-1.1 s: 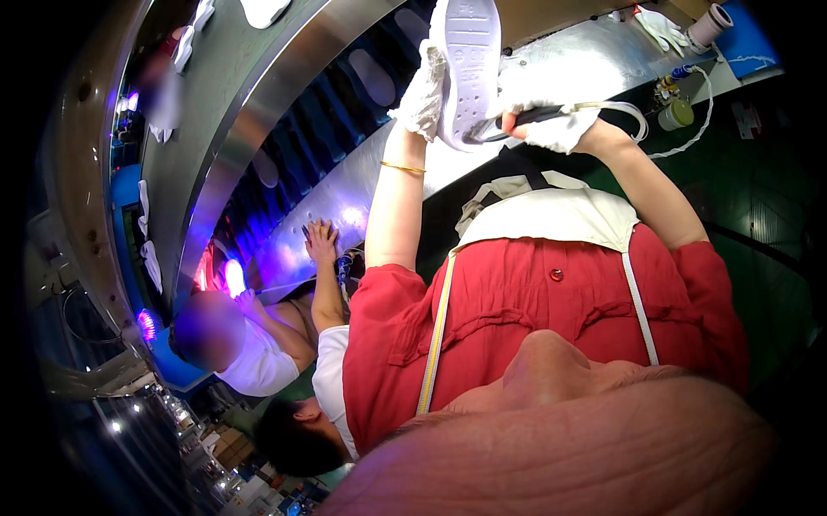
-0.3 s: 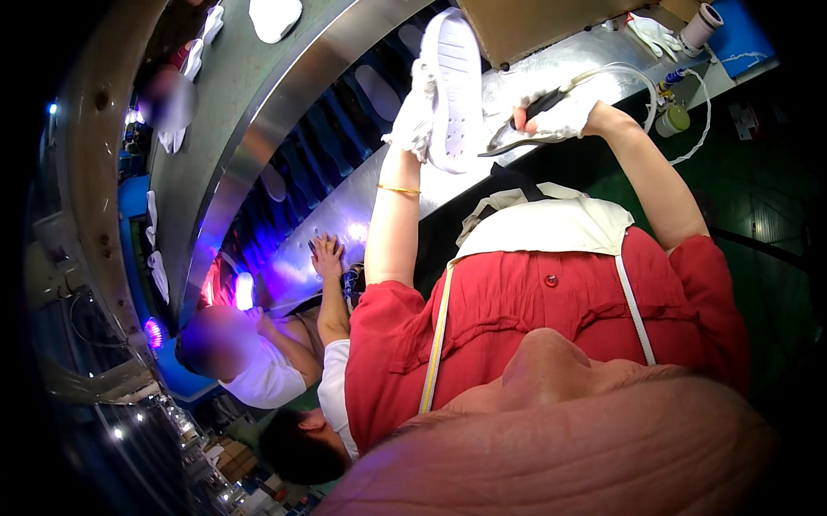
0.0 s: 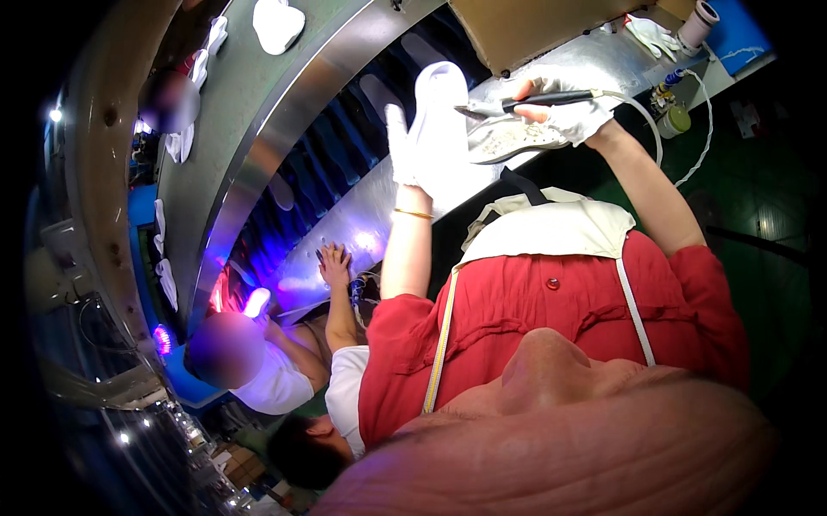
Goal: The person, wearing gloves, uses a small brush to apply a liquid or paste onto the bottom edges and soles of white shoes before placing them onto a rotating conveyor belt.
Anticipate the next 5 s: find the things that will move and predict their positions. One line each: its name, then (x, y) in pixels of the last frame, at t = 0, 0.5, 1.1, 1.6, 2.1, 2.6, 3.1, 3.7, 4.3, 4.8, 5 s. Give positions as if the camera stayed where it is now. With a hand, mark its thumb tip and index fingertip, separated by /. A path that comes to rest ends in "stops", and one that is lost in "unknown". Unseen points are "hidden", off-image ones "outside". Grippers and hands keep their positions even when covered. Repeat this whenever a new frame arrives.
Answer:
white shoe sole: (441, 123) (483, 126) (457, 109) (459, 91) (437, 86) (443, 85) (444, 84) (475, 93) (500, 123) (483, 110) (482, 119)
black glue brush with hose: (532, 101) (524, 114) (525, 145) (535, 114) (513, 154) (515, 140) (508, 145) (501, 135) (533, 115) (526, 122) (524, 125)
left hand: (393, 107)/(440, 88) (439, 109)/(474, 84) (407, 104)/(443, 73) (409, 113)/(453, 78) (389, 118)/(432, 73) (391, 104)/(439, 68) (390, 98)/(439, 68) (427, 82)/(463, 83) (466, 91)/(493, 102) (448, 86)/(478, 95) (447, 95)/(467, 100)
right hand: (521, 113)/(519, 102) (504, 114)/(508, 101) (509, 156)/(504, 145) (516, 119)/(516, 115) (502, 161)/(500, 154) (500, 156)/(498, 147) (503, 156)/(501, 149) (492, 156)/(487, 146) (535, 146)/(523, 137) stops

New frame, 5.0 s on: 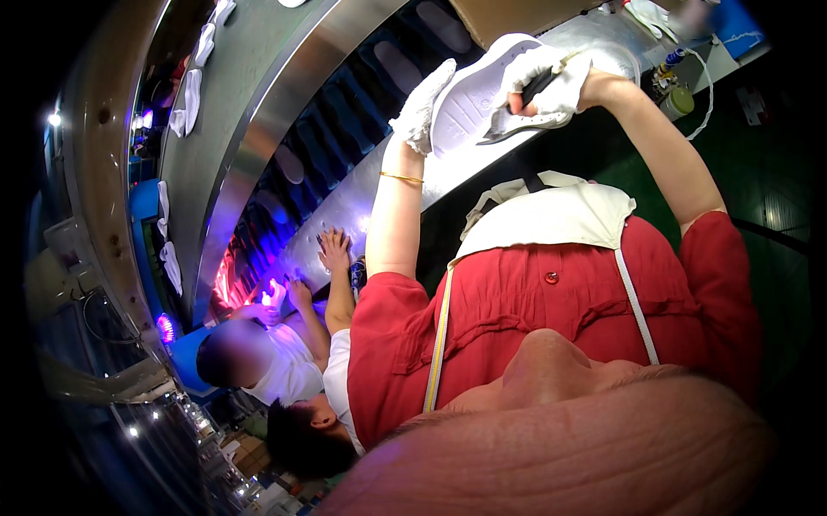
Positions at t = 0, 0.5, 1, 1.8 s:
white shoe sole: (485, 90) (454, 72) (454, 77) (445, 86)
black glue brush with hose: (527, 95) (527, 70) (511, 76) (524, 87)
left hand: (449, 67)/(469, 73) (406, 72)/(452, 58) (420, 90)/(450, 67) (402, 102)/(443, 77)
right hand: (535, 116)/(522, 106) (504, 91)/(504, 82) (482, 87)/(483, 78) (500, 106)/(493, 95)

